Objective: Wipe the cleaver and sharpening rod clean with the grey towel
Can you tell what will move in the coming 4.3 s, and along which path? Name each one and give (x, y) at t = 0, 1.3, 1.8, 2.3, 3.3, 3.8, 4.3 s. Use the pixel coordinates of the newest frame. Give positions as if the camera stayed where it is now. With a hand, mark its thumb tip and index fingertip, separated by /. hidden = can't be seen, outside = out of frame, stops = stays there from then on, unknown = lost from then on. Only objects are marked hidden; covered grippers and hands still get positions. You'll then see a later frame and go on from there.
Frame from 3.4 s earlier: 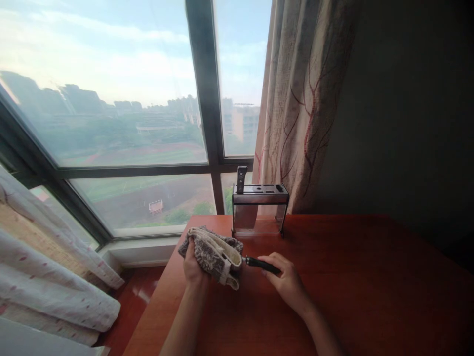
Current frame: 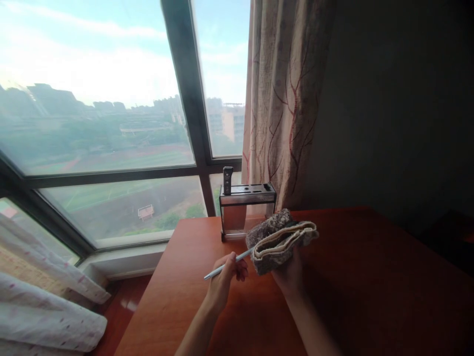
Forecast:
sharpening rod with black handle: (246, 254) hidden (259, 251) (257, 262) (262, 254) hidden hidden
left hand: (237, 255)/(246, 267) (257, 268)/(259, 276) (254, 265)/(259, 271) (257, 266)/(259, 279) (256, 266)/(258, 277) (256, 265)/(256, 278) (258, 268)/(260, 278)
right hand: (293, 240)/(280, 234) (276, 240)/(277, 231) (290, 238)/(280, 233) (273, 242)/(277, 238) unknown

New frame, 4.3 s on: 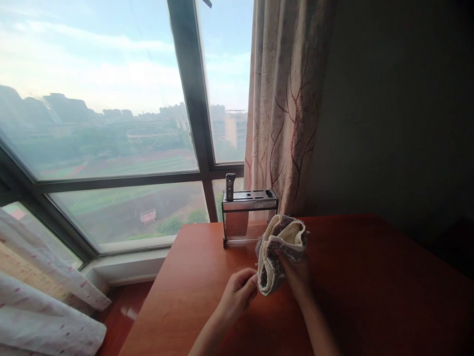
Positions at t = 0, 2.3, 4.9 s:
left hand: (260, 276)/(262, 286) (268, 285)/(274, 299) (261, 278)/(262, 293)

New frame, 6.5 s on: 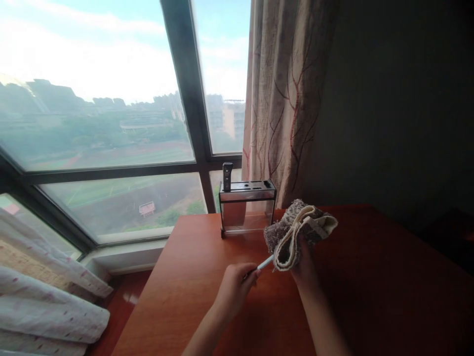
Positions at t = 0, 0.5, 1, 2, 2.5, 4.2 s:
grey towel: (298, 232) (295, 233) (292, 233) (287, 233) stops
sharpening rod with black handle: (265, 263) (262, 262) (263, 262) (253, 261) (259, 270) (257, 258)
left hand: (261, 271)/(260, 283) (260, 269)/(259, 280) (258, 267)/(256, 281) (240, 273)/(249, 271) (250, 284)/(258, 281) (257, 266)/(257, 268)

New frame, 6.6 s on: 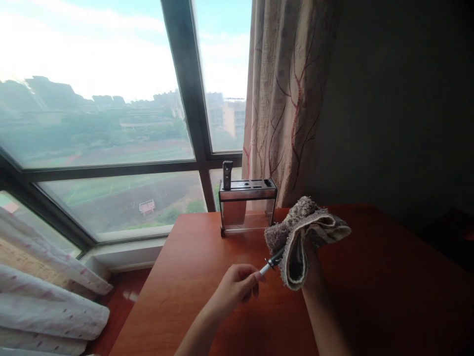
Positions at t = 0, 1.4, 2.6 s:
grey towel: (304, 237) (296, 241) (284, 247)
sharpening rod with black handle: (264, 270) (266, 270) (258, 279)
left hand: (263, 276)/(262, 286) (268, 271)/(269, 283) (257, 267)/(267, 285)
right hand: (303, 235)/(296, 230) (294, 245)/(283, 252) (280, 243)/(270, 248)

